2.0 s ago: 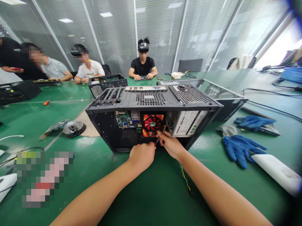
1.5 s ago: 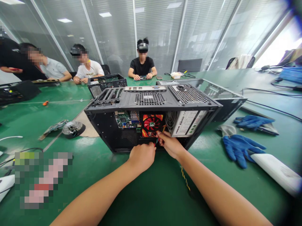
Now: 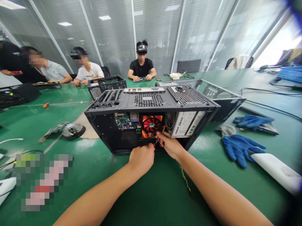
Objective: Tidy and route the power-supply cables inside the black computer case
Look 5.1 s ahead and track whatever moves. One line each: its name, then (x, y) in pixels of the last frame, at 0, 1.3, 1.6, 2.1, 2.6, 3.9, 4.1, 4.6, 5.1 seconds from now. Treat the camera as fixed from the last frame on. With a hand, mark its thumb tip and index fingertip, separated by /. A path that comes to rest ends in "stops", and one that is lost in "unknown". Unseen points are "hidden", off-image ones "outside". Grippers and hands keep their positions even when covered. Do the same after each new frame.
multicolored power cable bundle: (157, 141) (157, 142) (158, 142) (158, 143) (154, 154) (153, 134) stops
yellow and black twisted cable: (184, 176) (184, 176) (184, 176) (184, 176) (184, 176) (184, 176) (184, 176) (182, 165) (181, 156)
left hand: (153, 149)/(150, 150) (155, 149)/(152, 152) (156, 150)/(153, 152) (156, 149)/(153, 153) (158, 150)/(164, 154) (143, 140)/(145, 138) (143, 138)/(145, 137) (140, 140)/(139, 138) (142, 142)/(140, 141)
right hand: (157, 132)/(159, 137) (159, 132)/(158, 136) (160, 131)/(160, 135) (159, 131)/(160, 135) (160, 131)/(160, 136) (152, 147)/(154, 149) (151, 157)/(152, 157) (182, 168)/(187, 171) (182, 167)/(184, 172)

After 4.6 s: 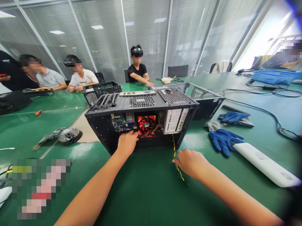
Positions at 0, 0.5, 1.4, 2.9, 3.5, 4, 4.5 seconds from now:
yellow and black twisted cable: (175, 158) (174, 151) (156, 144) (159, 144) stops
left hand: (137, 139)/(136, 138) (138, 141)/(137, 141) (145, 146)/(149, 158) (148, 152)/(148, 156) (148, 158)/(147, 155) (147, 154)/(149, 158) (146, 152)/(146, 158)
right hand: (176, 161)/(180, 163) (176, 160)/(178, 165) (155, 144)/(158, 148) (153, 147)/(153, 152) (151, 147)/(153, 156) stops

